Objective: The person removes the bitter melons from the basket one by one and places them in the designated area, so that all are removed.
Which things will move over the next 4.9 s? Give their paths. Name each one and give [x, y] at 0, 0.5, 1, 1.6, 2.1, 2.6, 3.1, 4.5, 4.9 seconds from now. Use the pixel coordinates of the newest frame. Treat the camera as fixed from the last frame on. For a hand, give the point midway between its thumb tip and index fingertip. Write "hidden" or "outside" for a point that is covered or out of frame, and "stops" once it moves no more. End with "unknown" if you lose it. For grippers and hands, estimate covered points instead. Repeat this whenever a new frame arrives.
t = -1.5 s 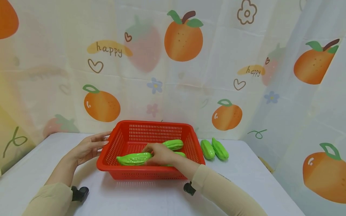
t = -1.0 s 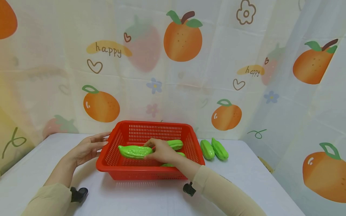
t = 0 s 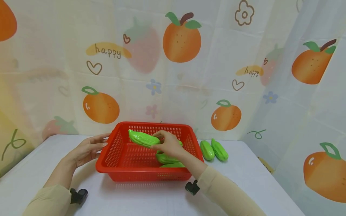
green bitter melon: [144, 139] [155, 134] [169, 128] [189, 124] [200, 125] [211, 128] [221, 133] [230, 147] [230, 148]
right hand: [148, 141] [158, 136] [172, 132] [190, 128] [201, 130] [211, 132] [220, 138] [231, 150] [230, 152]

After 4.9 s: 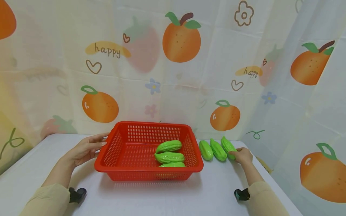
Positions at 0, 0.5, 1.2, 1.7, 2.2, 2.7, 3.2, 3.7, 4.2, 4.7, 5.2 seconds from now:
right hand: [229, 152] [229, 152] [230, 153] [231, 147] [230, 137] [218, 123] [200, 113] [180, 111] [170, 117] [164, 125] [163, 133]

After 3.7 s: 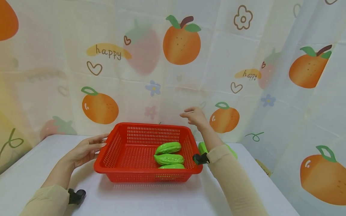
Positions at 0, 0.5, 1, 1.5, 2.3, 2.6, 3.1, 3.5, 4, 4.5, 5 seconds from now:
green bitter melon: [169, 148] [169, 148] [169, 148] [169, 148] [167, 148] [166, 147] [165, 147] [165, 146] [163, 143] [163, 137] [164, 129]
right hand: [179, 113] [170, 119] [164, 127] [162, 135] [163, 146] [165, 147] [165, 146] [164, 145] [162, 142] [162, 138] [162, 130]

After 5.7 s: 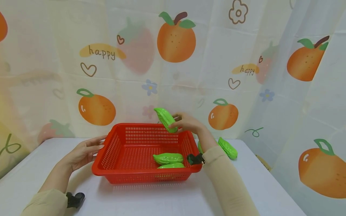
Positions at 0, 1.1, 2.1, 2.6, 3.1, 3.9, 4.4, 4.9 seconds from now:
green bitter melon: [167, 120] [183, 119] [204, 128] [208, 138] [213, 151] [216, 166] [218, 173] [218, 175]
right hand: [166, 122] [183, 121] [202, 128] [205, 136] [210, 149] [213, 160] [215, 167] [216, 169]

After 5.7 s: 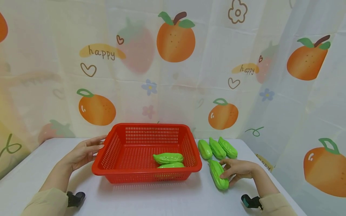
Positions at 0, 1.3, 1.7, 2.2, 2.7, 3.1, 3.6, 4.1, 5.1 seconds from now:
right hand: [216, 169] [215, 168] [216, 165] [215, 155] [207, 146] [200, 140] [191, 135] [181, 136] [167, 138]

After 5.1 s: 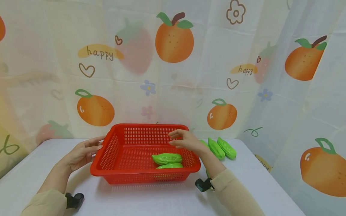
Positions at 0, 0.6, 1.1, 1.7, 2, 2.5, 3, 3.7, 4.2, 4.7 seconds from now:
green bitter melon: [167, 158] [167, 158] [167, 158] [167, 158] [165, 158] [165, 158] [165, 155] [166, 142] [167, 137] [167, 134]
right hand: [165, 139] [161, 145] [161, 151] [162, 154] [163, 157] [163, 158] [162, 155] [162, 141] [164, 134] [165, 132]

